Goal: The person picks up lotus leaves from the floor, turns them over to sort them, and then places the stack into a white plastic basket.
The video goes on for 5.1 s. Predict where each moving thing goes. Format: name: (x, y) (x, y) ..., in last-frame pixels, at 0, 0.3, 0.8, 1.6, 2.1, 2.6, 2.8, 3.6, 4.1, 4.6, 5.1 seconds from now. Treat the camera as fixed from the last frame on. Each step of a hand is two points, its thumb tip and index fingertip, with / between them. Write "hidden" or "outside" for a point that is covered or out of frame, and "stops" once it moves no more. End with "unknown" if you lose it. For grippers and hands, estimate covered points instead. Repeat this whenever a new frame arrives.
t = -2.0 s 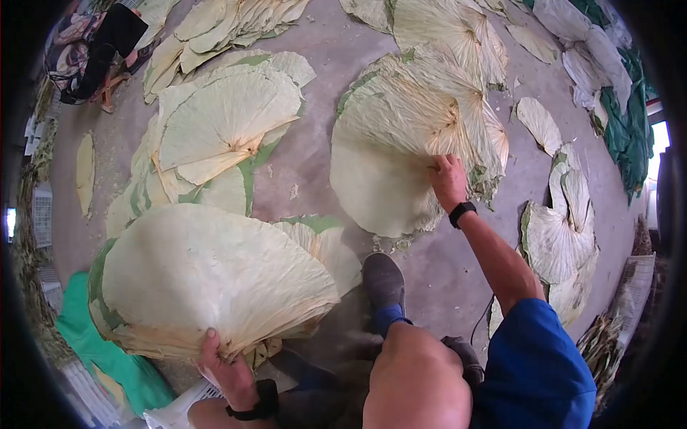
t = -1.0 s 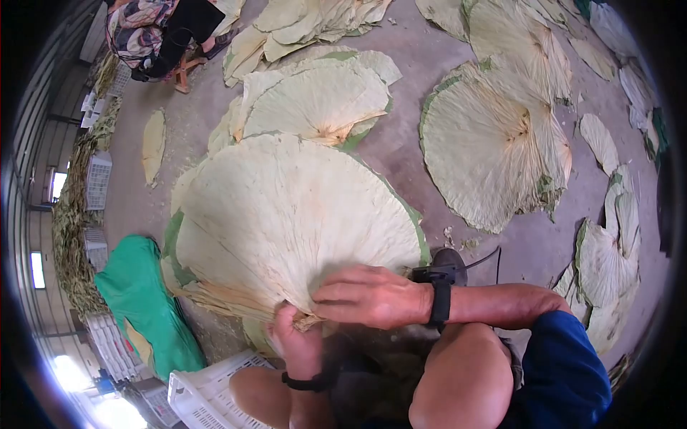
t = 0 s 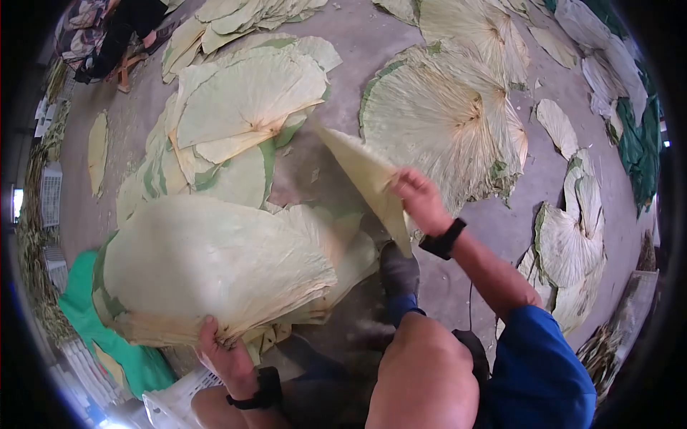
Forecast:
stack of folded lotus leaves: (213, 270) (221, 269) (219, 271) (210, 281) (229, 269) (256, 265) (258, 264) (243, 275) (237, 263) (244, 251) (230, 244)
folded lotus leaf with green inside: (367, 180) (355, 177) (371, 184) (368, 183) (340, 209) (388, 190) (387, 191) (538, 262) (539, 246) stops
green-edged folded lotus leaf: (415, 127) (415, 127) (415, 127) (415, 127) (415, 127) (415, 127) (415, 127) (415, 127) (415, 127) (407, 141) (297, 167)
left hand: (207, 320)/(204, 314) (217, 317)/(214, 312) (211, 320)/(206, 310) (202, 329)/(198, 317) (234, 317)/(220, 303) (248, 313)/(230, 297) (250, 310)/(233, 295) (230, 332)/(218, 315) (228, 321)/(218, 305) (233, 307)/(226, 295) (239, 304)/(241, 301)
right hand: (397, 185)/(392, 181) (420, 151)/(417, 144) (354, 242)/(359, 213) (343, 230)/(345, 218) (372, 198)/(370, 200) (469, 197)/(471, 201) (462, 208)/(465, 208) (585, 270)/(584, 267) (456, 162)/(455, 149) (433, 136)/(433, 112) (347, 234)/(327, 220)

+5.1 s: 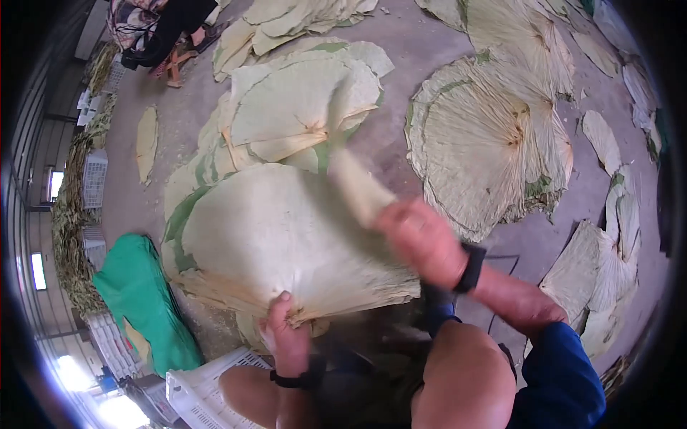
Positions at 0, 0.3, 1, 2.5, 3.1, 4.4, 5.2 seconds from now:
stack of folded lotus leaves: (284, 241) (275, 253) (264, 256) (306, 240) (283, 248) (265, 280) (218, 329)
green-edged folded lotus leaf: (356, 177) (290, 231) (285, 233) (305, 230) hidden hidden hidden
pale folded lotus leaf: (469, 150) (469, 150) (469, 150) (368, 150) (294, 231) hidden hidden
left hand: (287, 297)/(289, 295) (281, 301)/(279, 292) (269, 299)/(271, 281) (298, 297)/(302, 294) (285, 301)/(286, 283) (290, 319)/(285, 309) (245, 353)/(245, 348)
right hand: (397, 241)/(380, 227) (334, 320)/(313, 311) (308, 323)/(287, 306) (433, 229)/(420, 217) (327, 321)/(309, 303) (499, 160)/(503, 137) (497, 130)/(500, 118)

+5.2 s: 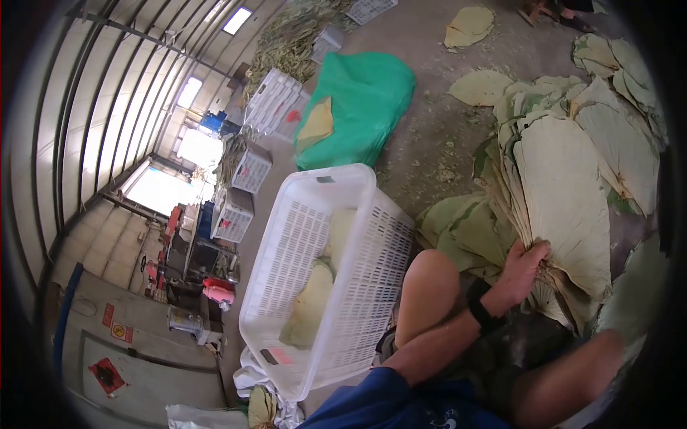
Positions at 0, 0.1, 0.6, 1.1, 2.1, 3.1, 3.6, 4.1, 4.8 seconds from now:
stack of folded lotus leaves: (553, 209) (547, 209) (519, 222) (538, 226) (568, 237) (520, 176) (573, 230) (570, 228) (591, 218)
pale creased lotus leaf: hidden hidden hidden (622, 131) (630, 154) stops
ribbed fan-shaped lotus leaf: hidden hidden hidden hidden hidden (569, 264) (577, 277) stops
rounded pale lotus leaf: hidden hidden hidden hidden hidden (646, 297) (648, 296) hidden (634, 219)
left hand: (546, 243)/(546, 240) (539, 243)/(539, 242) (514, 257)/(513, 256) (516, 260)/(512, 254) (536, 262)/(531, 240) (509, 228)/(495, 207) (549, 248)/(546, 245) (541, 259)/(536, 245) (562, 256)/(568, 245)

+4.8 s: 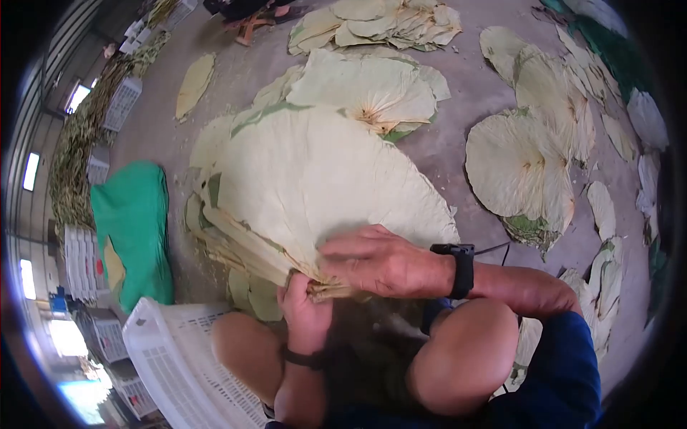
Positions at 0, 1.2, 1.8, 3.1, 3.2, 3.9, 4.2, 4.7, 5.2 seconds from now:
stack of folded lotus leaves: (311, 209) (182, 350) (285, 355) (205, 358) (204, 352) (185, 355) (179, 352) (194, 346) (192, 343)
rounded pale lotus leaf: (327, 188) (177, 382) hidden hidden hidden hidden hidden hidden hidden
left hand: (303, 269)/(303, 255) (253, 400)/(229, 373) (310, 395)/(308, 379) (287, 408)/(257, 368) (287, 410)/(254, 368) (285, 396)/(266, 361) (281, 391)/(265, 359) (285, 390)/(272, 362) (285, 385)/(276, 361)
right hand: (356, 284)/(328, 269) outside outside/(292, 395) outside/(285, 402) (299, 416)/(293, 396) outside/(253, 405) outside/(259, 401) (312, 424)/(302, 414) outside/(270, 379)

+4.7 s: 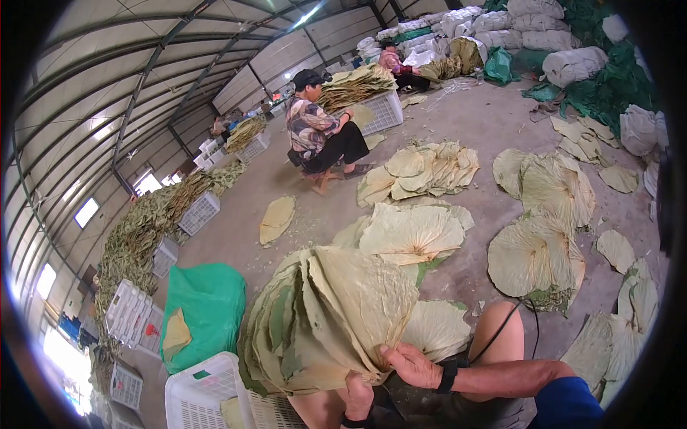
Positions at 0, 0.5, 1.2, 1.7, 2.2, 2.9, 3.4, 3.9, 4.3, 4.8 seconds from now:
stack of folded lotus leaves: (325, 320) (321, 323) (328, 315) (340, 299) (330, 300) (327, 304) (337, 317) (361, 321) (330, 305) (288, 312)
rounded pale lotus leaf: hidden hidden hidden hidden hidden hidden hidden hidden (399, 284) (427, 187)
left hand: (362, 368)/(356, 354) (362, 367)/(359, 354) (372, 361)/(366, 349) (358, 349)/(347, 337) (365, 339)/(357, 326) (367, 344)/(358, 332) (383, 359)/(371, 346) (391, 367)/(371, 351) (362, 351)/(350, 340) (303, 350)/(291, 342)
right hand: (384, 350)/(376, 358) (365, 370)/(361, 341) (378, 351)/(366, 341) (413, 307)/(408, 304) (377, 325)/(371, 328) (381, 335)/(368, 324) (376, 358)/(368, 347) (388, 359)/(376, 359) (393, 337)/(392, 341) (460, 216)/(446, 198)

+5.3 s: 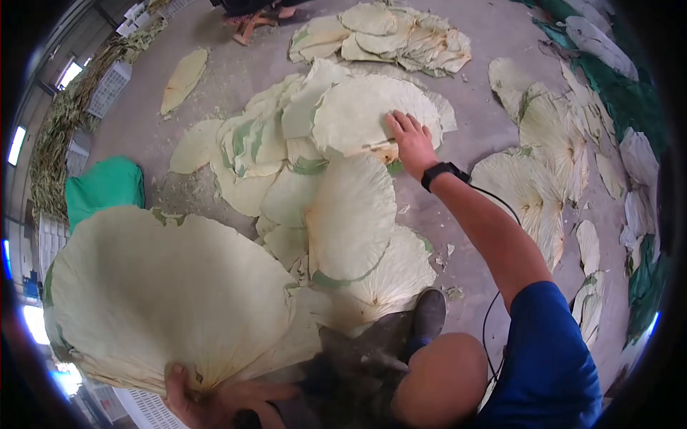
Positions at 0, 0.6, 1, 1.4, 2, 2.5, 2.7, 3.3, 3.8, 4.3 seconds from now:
stack of folded lotus leaves: (172, 298) (189, 281) (186, 284) (186, 289) (186, 294) (184, 296) (191, 287) (256, 253) (217, 270) (195, 270)
ribbed fan-shaped lotus leaf: (392, 273) (392, 273) (392, 273) (392, 273) (392, 273) (375, 249) (394, 216) (286, 246) (322, 211) (340, 270)
rounded pale lotus leaf: (374, 113) (336, 126) stops
lotus leaf with green corner: (352, 217) (352, 217) (355, 217) (349, 200) (396, 144) stops
left hand: (189, 370)/(173, 359) (194, 343)/(180, 337) (193, 342)/(168, 333) (188, 351)/(173, 340) (184, 341)/(183, 330) (186, 345)/(179, 336) (203, 343)/(199, 333) (265, 323)/(254, 302) (242, 324)/(232, 311) (226, 334)/(202, 323)
right hand: (401, 140)/(389, 116) (314, 246)/(319, 216) (322, 248)/(323, 231) (352, 216)/(350, 206) (374, 248)/(360, 222) (386, 278)/(382, 268) (420, 234)/(415, 227) (339, 346)/(313, 331) (365, 292)/(352, 275) (389, 289)/(389, 270)

